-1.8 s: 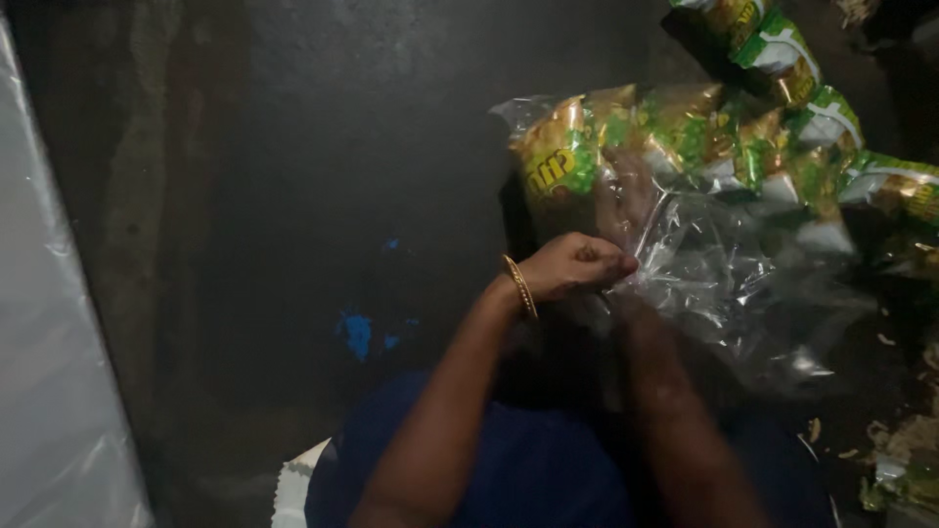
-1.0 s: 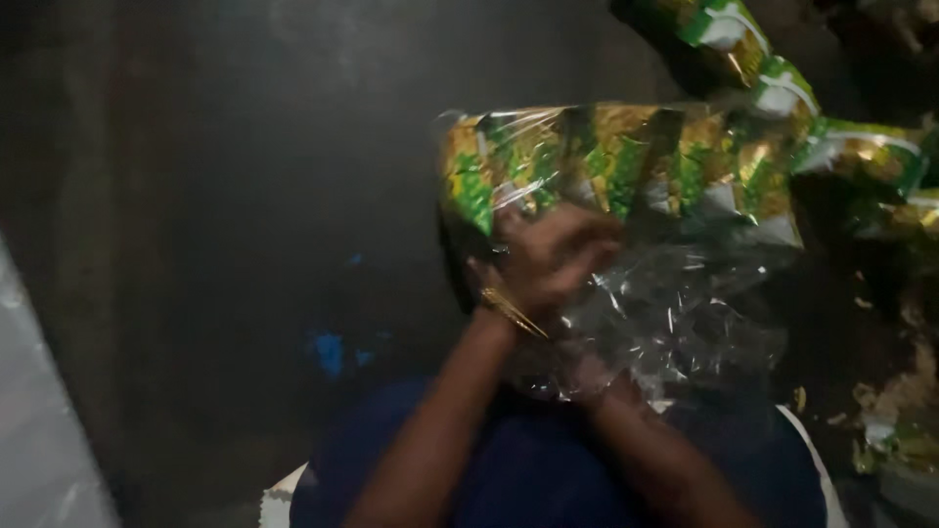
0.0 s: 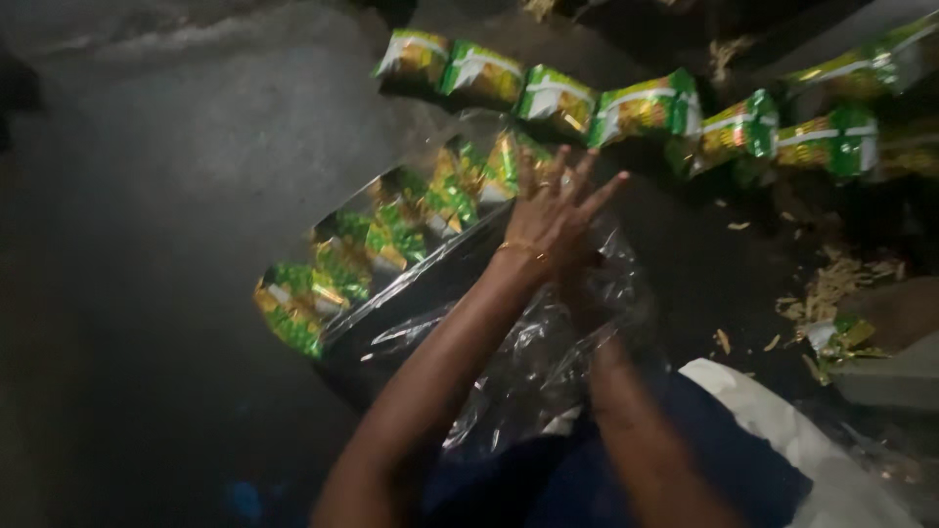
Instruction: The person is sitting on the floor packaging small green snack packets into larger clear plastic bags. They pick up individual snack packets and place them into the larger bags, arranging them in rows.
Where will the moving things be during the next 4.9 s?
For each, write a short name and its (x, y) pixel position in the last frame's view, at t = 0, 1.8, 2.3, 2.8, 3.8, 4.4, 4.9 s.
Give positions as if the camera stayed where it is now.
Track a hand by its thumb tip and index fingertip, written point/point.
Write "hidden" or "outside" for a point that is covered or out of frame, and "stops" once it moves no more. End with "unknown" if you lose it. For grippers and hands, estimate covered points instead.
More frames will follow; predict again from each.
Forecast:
large clear plastic bag: (462, 293) (342, 253) (308, 253) (311, 256) (311, 256) (294, 255) (295, 264)
strip of green and gold snack packets: (403, 227) (194, 221) stops
strip of green and gold snack packets: (697, 125) (697, 125) (688, 81) (667, 258) (690, 256) (649, 294) (639, 290)
left hand: (595, 253)/(618, 179) (311, 268)/(284, 211) (430, 284)/(419, 244) (456, 275)/(430, 226) (427, 309)/(425, 282) (311, 252)/(341, 248) (518, 400)/(510, 386)
right hand: (543, 242)/(560, 214) (572, 300)/(548, 299) (523, 86)/(542, 17) (541, 276)/(549, 229) (589, 296)/(570, 230) (497, 372)/(466, 300) (422, 266)/(432, 234)

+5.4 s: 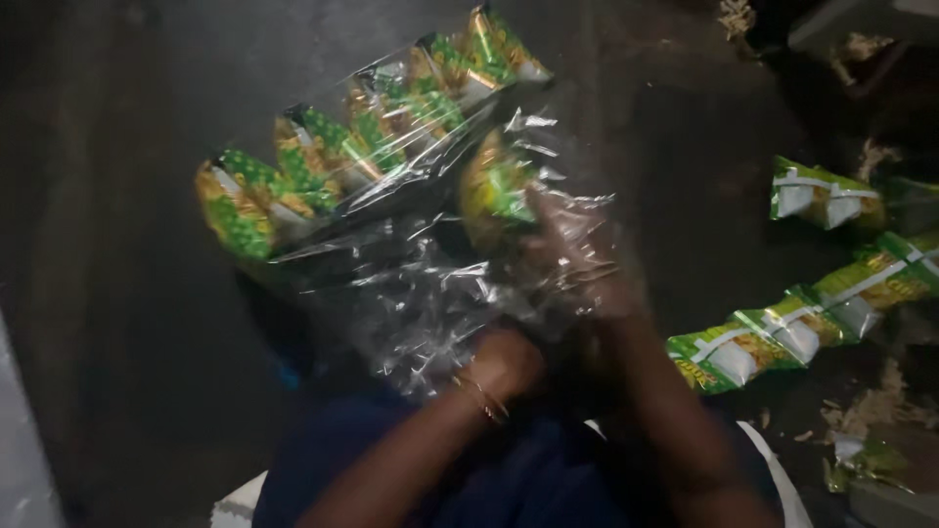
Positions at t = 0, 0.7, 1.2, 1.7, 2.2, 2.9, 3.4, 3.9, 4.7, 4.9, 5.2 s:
large clear plastic bag: (418, 205) (421, 183) (422, 190) (423, 181) (439, 154) (436, 133) (428, 127) (425, 116) (423, 107) (425, 99) (439, 107)
strip of green and gold snack packets: (704, 359) (702, 353) (690, 361) (695, 353) (662, 322) (632, 318) (582, 286) (498, 216) (476, 177) (470, 163) (479, 167)
left hand: (553, 443)/(540, 424) (506, 244)/(517, 229) (523, 238)/(517, 238) (520, 231)/(518, 222) (502, 201)/(502, 182) (488, 235)/(490, 204) (485, 210)/(488, 198) (419, 196)/(412, 155) (439, 231)/(435, 200) (435, 227)/(435, 201) (431, 221)/(434, 192)
right hand: (541, 202)/(549, 192) (535, 179)/(559, 127) (534, 282)/(559, 225) (599, 350)/(592, 283) (535, 245)/(537, 205) (557, 265)/(582, 199) (562, 267)/(522, 230) (515, 238)/(513, 174) (446, 186)/(473, 162) (448, 183)/(474, 145) (568, 305)/(589, 220)

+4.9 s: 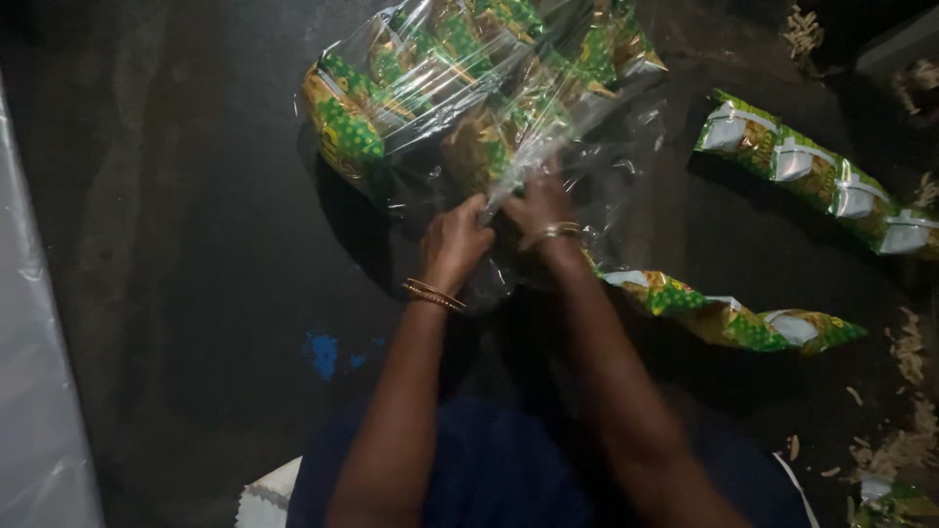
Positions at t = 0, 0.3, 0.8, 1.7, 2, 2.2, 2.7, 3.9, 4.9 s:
large clear plastic bag: (484, 110) (496, 120) (497, 108) (516, 86) (516, 97) (511, 96) (502, 82) (517, 93) (516, 85)
strip of green and gold snack packets: (528, 169) (539, 172) (527, 183) (514, 136) (505, 138) (506, 136) (499, 113) (493, 135) (515, 130)
left hand: (484, 230)/(485, 206) (480, 225)/(484, 198) (479, 231)/(488, 208) (454, 178)/(448, 152) (423, 191)/(420, 168) (430, 190)/(426, 173) (447, 201)/(440, 174) (426, 207)/(434, 184) (408, 200)/(405, 186)
right hand: (496, 192)/(525, 158) (608, 319)/(635, 235) (540, 258)/(507, 233) (486, 208)/(508, 146) (466, 232)/(491, 168) (475, 219)/(491, 149) (451, 168)/(478, 141) (495, 239)/(474, 216) (490, 268)/(505, 200)

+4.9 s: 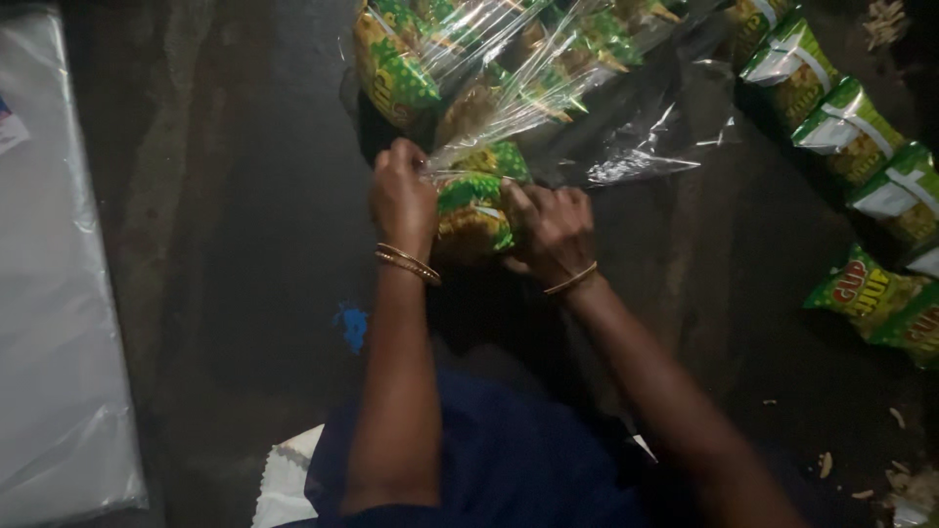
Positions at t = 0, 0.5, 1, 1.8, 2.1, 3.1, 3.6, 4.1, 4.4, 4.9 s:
large clear plastic bag: (536, 66) (530, 41) (527, 36) (529, 33) (555, 76) (566, 115) (573, 112) (573, 112) (573, 112) (545, 123)
strip of green and gold snack packets: (528, 95) (553, 56) (541, 34) (543, 25) (568, 44) (609, 100) stops
strip of green and yellow snack packets: (880, 176) (880, 176) (880, 176) (880, 176) (880, 176) outside outside outside outside outside
left hand: (419, 177)/(418, 162) (417, 192)/(412, 184) (467, 206)/(462, 139) (493, 223)/(487, 193) (555, 301)/(573, 263) (603, 243)/(607, 218) (641, 318)/(635, 229) (601, 251)/(612, 201) (537, 157)/(579, 135) (641, 258)/(667, 251)
right hand: (497, 249)/(516, 177) (501, 223)/(512, 156) (488, 198)/(507, 135) (463, 152)/(488, 150) (486, 220)/(497, 204) (812, 275)/(871, 225) (676, 275)/(715, 226) (708, 349)/(700, 256) (793, 336)/(804, 281) (737, 353)/(753, 300)

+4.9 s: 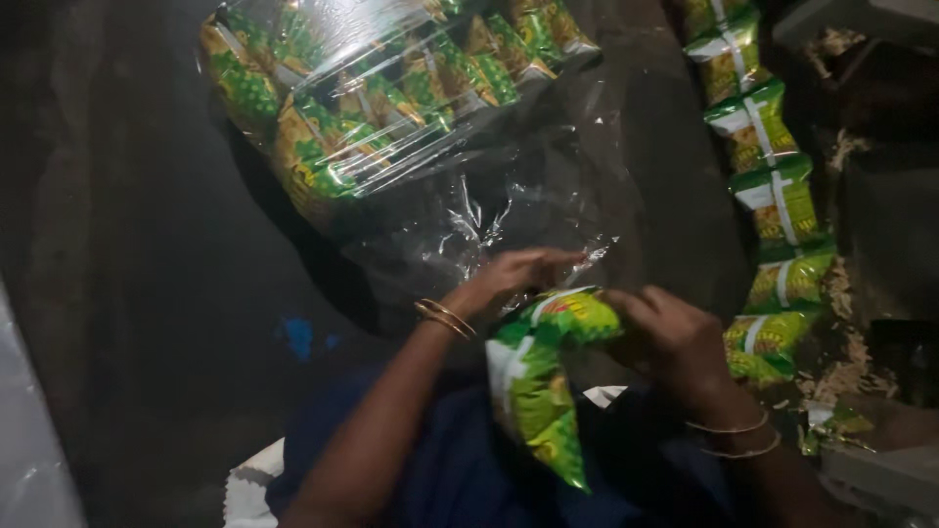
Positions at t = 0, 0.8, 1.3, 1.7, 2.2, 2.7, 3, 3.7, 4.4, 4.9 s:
large clear plastic bag: (418, 132) (429, 133) (404, 135) (409, 123) (498, 149) (504, 181) (489, 225) (406, 179) (405, 155) (406, 135)
strip of green and yellow snack packets: (778, 301) (795, 284) (833, 301) outside outside outside (866, 345) (830, 295) (737, 235) (683, 174)
left hand: (531, 253)/(561, 240) (543, 256)/(574, 259) (437, 252)/(443, 237) (381, 254)/(378, 246) (454, 272)/(443, 269) (440, 322)/(432, 314) (431, 382)/(424, 359) (493, 262)/(513, 249) (506, 229)/(515, 222) (493, 195)/(499, 179)
right hand: (623, 332)/(627, 283) (577, 356)/(562, 281) (582, 314)/(628, 260) (632, 319)/(700, 258) (517, 327)/(556, 250) (508, 271)/(527, 236) (501, 259)/(530, 222) (545, 230)/(583, 197) (611, 347)/(596, 289) (507, 240)/(532, 191)

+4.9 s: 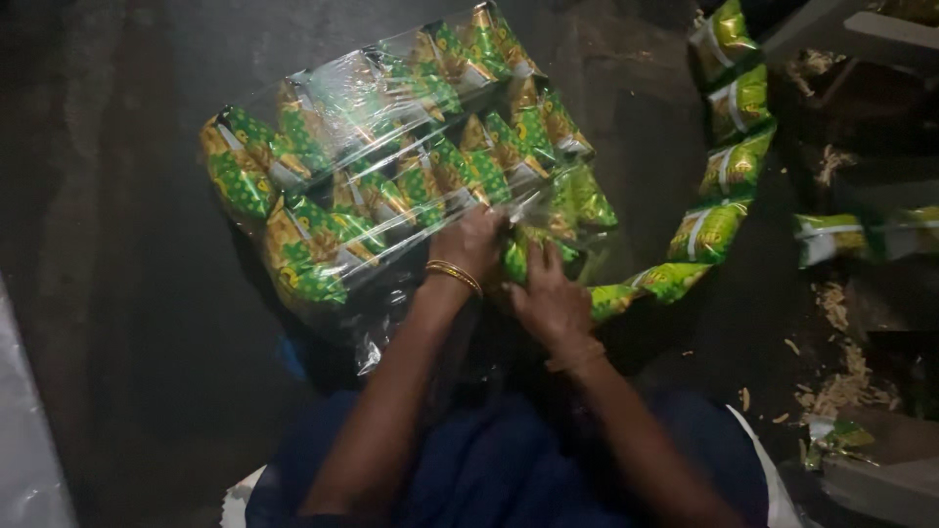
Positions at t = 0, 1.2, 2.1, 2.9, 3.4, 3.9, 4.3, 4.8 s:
large clear plastic bag: (411, 183) (434, 180) (416, 153) (419, 148) (409, 132) (402, 117) stops
strip of green and yellow snack packets: (690, 257) (631, 324) (585, 275) (527, 286) (486, 248) (484, 202) (480, 188) (468, 205)
left hand: (499, 241)/(504, 224) (475, 281)/(496, 255) (464, 293)/(485, 268) (453, 286)/(476, 267) (430, 271)/(441, 237) (393, 269)/(399, 255) (426, 282)/(425, 268) (415, 275)/(417, 264)
right hand: (512, 286)/(538, 236) (522, 344)/(505, 292) (477, 243)/(507, 227) (541, 336)/(510, 304) (483, 321)/(473, 256) (439, 273)/(441, 222) (430, 263)/(440, 218) (545, 363)/(524, 324)

